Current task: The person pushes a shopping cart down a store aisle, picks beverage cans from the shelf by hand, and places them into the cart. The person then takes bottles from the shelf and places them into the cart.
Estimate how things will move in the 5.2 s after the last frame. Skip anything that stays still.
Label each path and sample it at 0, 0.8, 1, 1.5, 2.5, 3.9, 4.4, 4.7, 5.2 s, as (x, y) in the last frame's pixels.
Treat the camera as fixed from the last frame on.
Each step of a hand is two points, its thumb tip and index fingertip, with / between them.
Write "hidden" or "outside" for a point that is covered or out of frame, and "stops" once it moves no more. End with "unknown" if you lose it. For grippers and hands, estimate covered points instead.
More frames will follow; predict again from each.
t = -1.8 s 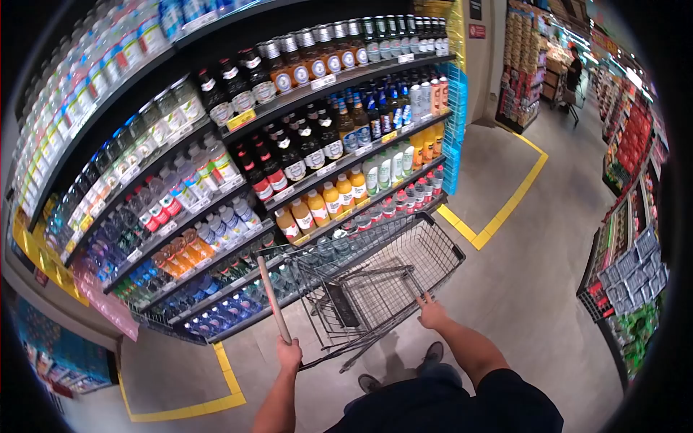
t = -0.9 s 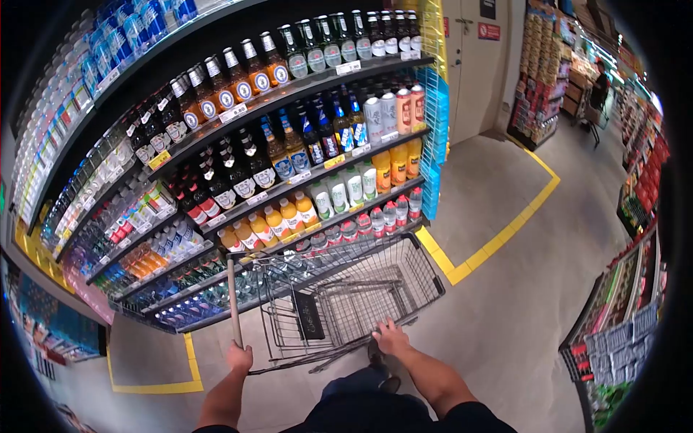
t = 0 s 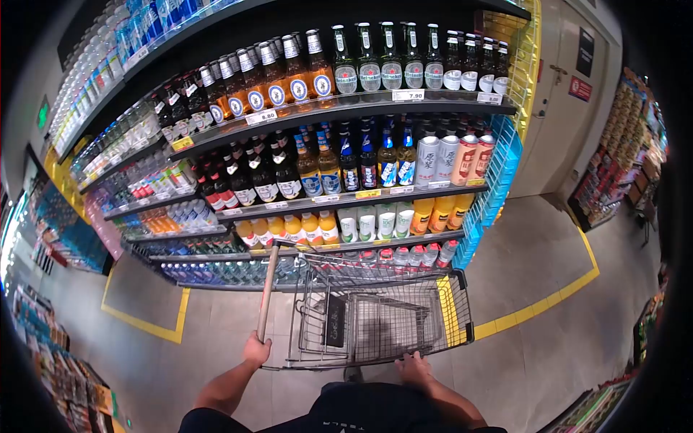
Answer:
wire shopping cart: (370, 314) (398, 304) (402, 301) (401, 287) (411, 279) (411, 278) (412, 282) (413, 281) (418, 275)
left hand: (269, 341)/(258, 336) (298, 345)/(279, 336) (307, 340)/(293, 335) (327, 329)/(318, 324) (309, 329)/(297, 328) (371, 308)/(356, 287) (412, 318)/(402, 317) (414, 317)/(405, 316) (427, 299)/(421, 297)
right hand: (395, 362)/(404, 358) (429, 336)/(434, 335) (433, 331)/(438, 328) (446, 314)/(452, 310) (458, 300)/(459, 296) (466, 290)/(469, 292) (489, 134)/(491, 128) (481, 137)/(487, 137) (491, 144)/(495, 139)

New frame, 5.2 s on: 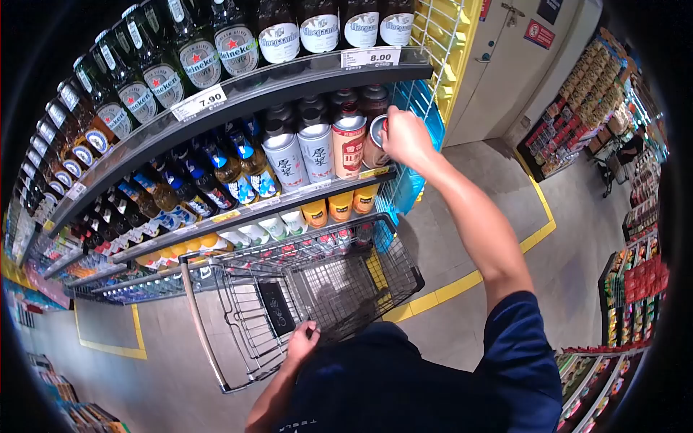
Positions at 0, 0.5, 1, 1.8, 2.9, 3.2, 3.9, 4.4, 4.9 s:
wire shopping cart: (310, 294) (304, 290) (304, 290) (303, 287) (306, 291) (306, 293) (298, 283) (304, 293) (305, 289)
red and cream beer can: (378, 141) (339, 271) (307, 306) (309, 324) (305, 329) stops
red and cream beer can: (349, 144) (349, 144) (349, 144) (349, 144) (347, 145) (348, 146) (338, 269) (310, 294) (304, 318)
left hand: (317, 330)/(313, 326) (326, 267)/(352, 274) (318, 317)/(299, 309) (315, 340)/(308, 327) (323, 329)/(312, 320) (330, 331)/(319, 323) (321, 266)/(347, 268) (316, 306)/(300, 298) (313, 314)/(298, 309)
right hand: (385, 133)/(393, 123) (348, 290)/(348, 273) (348, 318)/(350, 312) (358, 318)/(362, 318) (341, 119)/(352, 102) (342, 119)/(357, 116) (345, 289)/(338, 272) (360, 319)/(363, 313) (362, 315)/(366, 314)

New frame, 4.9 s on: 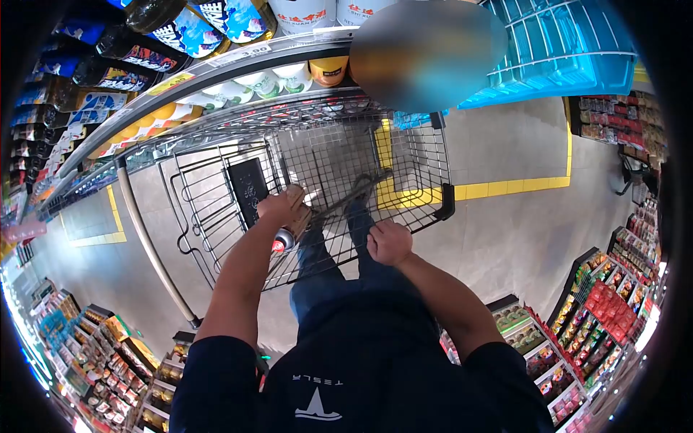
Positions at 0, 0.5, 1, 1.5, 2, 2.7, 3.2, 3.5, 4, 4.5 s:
red and cream beer can: hidden hidden hidden outside (511, 204) (320, 175) (284, 173) (282, 179) (275, 182) (275, 182)
left hand: (303, 212)/(284, 200) (304, 219)/(298, 197) (330, 246)/(322, 230) (331, 253)/(320, 238) (343, 241)/(337, 227) (328, 199)/(308, 169) (285, 193)/(281, 170) (283, 193)/(279, 177) (326, 223)/(320, 207) (325, 254)/(317, 240)
right hand: (371, 236)/(377, 237) (368, 239)/(374, 236) outside unknown

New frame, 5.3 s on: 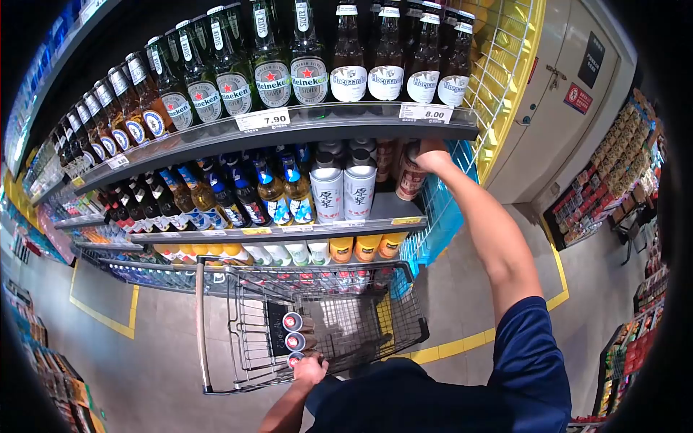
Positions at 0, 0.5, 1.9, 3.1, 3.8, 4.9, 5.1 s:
red and cream beer can: (412, 173) (406, 208) (306, 297) (294, 301) stops
silver beer can: (360, 188) (360, 188) (360, 188) (360, 188) (362, 191) (333, 351) (327, 346)
left hand: (326, 362)/(319, 357) (327, 362)/(322, 357) (313, 297)/(297, 286) (325, 364)/(321, 357) (316, 365)/(313, 360) (340, 351)/(324, 348) (331, 354)/(320, 339)
right hand: (411, 148)/(418, 131) (423, 230)/(430, 210) (352, 353)/(356, 352) (355, 287)/(358, 283) (359, 170)/(371, 162) (360, 353)/(365, 342) (370, 351)/(374, 348)

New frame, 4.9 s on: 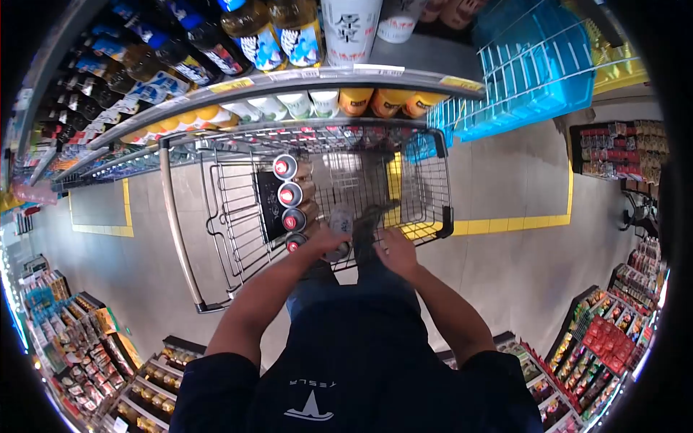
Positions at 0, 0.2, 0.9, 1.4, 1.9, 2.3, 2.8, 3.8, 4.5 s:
wire shopping cart: (314, 200) (314, 196) (312, 196) (312, 199) (310, 200) (307, 206) (308, 213) (322, 197) (312, 197)
silver beer can: (339, 231) (332, 224) (326, 230) (324, 233) stops
silver beer can: (350, 30) (350, 30) (350, 30) (350, 30) (348, 19) (360, 23) (363, 209) (325, 209) (319, 212)
left hand: (349, 237)/(328, 229) (338, 240)/(324, 218) (333, 246)/(330, 228) (324, 253)/(321, 234) (322, 261)/(314, 242) (336, 244)/(330, 230) (352, 190)/(376, 201) (326, 221)/(326, 212) (344, 260)/(340, 251)
right hand: (374, 247)/(381, 232) (385, 242)/(390, 238) (385, 243)/(390, 241) (376, 201)/(383, 198) outside outside (358, 249)/(364, 227) (384, 229)/(389, 233) (379, 232)/(386, 234)

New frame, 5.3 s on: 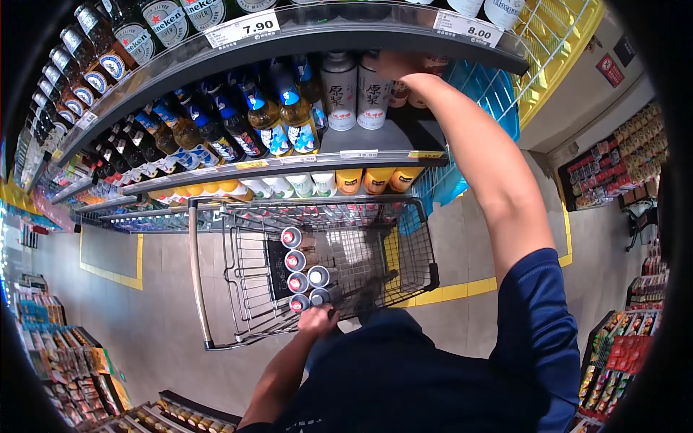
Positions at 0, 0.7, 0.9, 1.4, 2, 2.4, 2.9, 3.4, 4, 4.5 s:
silver beer can: (374, 94) (413, 147) (383, 223) (343, 259) (322, 252) (318, 253) stops
silver beer can: (340, 93) (340, 93) (340, 93) (340, 93) (340, 93) (340, 93) (340, 93) (338, 95) (398, 142) (366, 279)
left hand: (339, 315)/(331, 308) (336, 313)/(331, 305) (356, 287)/(359, 287) (354, 252)/(352, 263) (324, 261)/(321, 254) (334, 265)/(335, 257) (333, 314)/(331, 305) (325, 312)/(319, 302) (329, 310)/(326, 300) (365, 262)/(376, 270)
right hand: (363, 59)/(377, 39) (447, 160)/(465, 144) (407, 226)/(422, 210) (360, 285)/(368, 272) (375, 289)/(378, 290) (373, 290)/(378, 292) (355, 184)/(363, 180) (324, 60)/(344, 42) (422, 151)/(441, 133) (360, 294)/(370, 274)

